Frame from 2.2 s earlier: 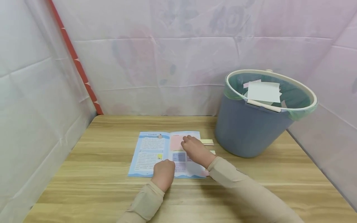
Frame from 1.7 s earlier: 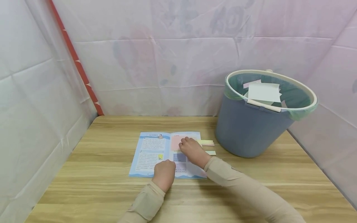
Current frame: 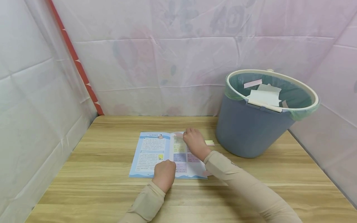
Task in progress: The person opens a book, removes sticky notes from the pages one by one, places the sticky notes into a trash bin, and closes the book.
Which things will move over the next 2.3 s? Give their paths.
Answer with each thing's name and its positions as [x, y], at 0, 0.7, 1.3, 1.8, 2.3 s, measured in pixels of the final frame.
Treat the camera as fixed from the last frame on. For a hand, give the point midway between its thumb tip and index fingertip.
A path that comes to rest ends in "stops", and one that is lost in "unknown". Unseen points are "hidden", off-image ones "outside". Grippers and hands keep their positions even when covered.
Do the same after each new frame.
pink square sticky note: [180, 135] [184, 132] [191, 125] [203, 103] [253, 81]
right hand: [194, 138] [199, 134] [207, 129] [223, 109] [273, 85]

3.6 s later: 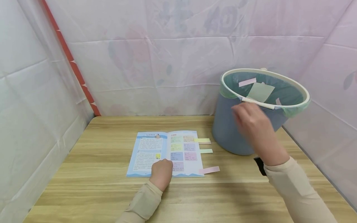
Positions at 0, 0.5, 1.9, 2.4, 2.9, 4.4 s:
pink sticky strip: [210, 170] [205, 171] [204, 169] [207, 152] [235, 108] hidden

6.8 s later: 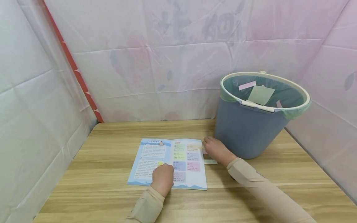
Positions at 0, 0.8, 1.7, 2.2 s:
yellow sticky strip: [201, 147] [204, 137] [219, 110] [243, 94]
right hand: [212, 148] [218, 137] [235, 112] [258, 97]

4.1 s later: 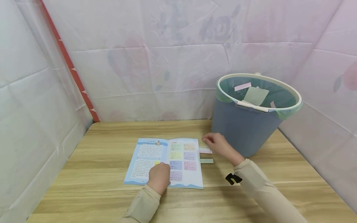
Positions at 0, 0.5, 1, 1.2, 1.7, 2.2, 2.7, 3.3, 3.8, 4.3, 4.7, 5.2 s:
green square sticky note: hidden hidden hidden hidden hidden [182, 154] [182, 154] [182, 154] [178, 153] [176, 149] [177, 148] [180, 145]
left hand: [171, 181] [172, 181] [173, 181] [173, 180] [208, 201] [195, 183] [180, 178] [173, 179] stops
right hand: [209, 140] [205, 150] [205, 154] [202, 165] [201, 162] [190, 158] [200, 192] [205, 192] [191, 164] [189, 157] [192, 154] [193, 149]

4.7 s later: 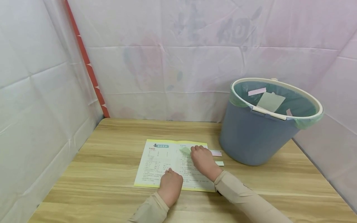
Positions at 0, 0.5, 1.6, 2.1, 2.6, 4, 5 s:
green square sticky note: [187, 151] [190, 148] [201, 135] [204, 126] [239, 99] hidden hidden
pale green sticky strip: [219, 163] [219, 163] [219, 163] [219, 163] [219, 163] [219, 163] [211, 162]
right hand: [200, 157] [202, 153] [211, 145] [219, 134] [261, 109] [250, 121] [222, 164]

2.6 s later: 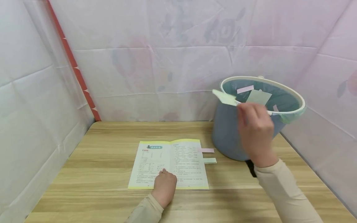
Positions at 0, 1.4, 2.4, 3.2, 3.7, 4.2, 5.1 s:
pale green sticky strip: [209, 160] [209, 160] [204, 160] [205, 151] [220, 119] [258, 92] hidden
right hand: [248, 107] [239, 119] [215, 161] [217, 155] [238, 123] [277, 95] [260, 104]

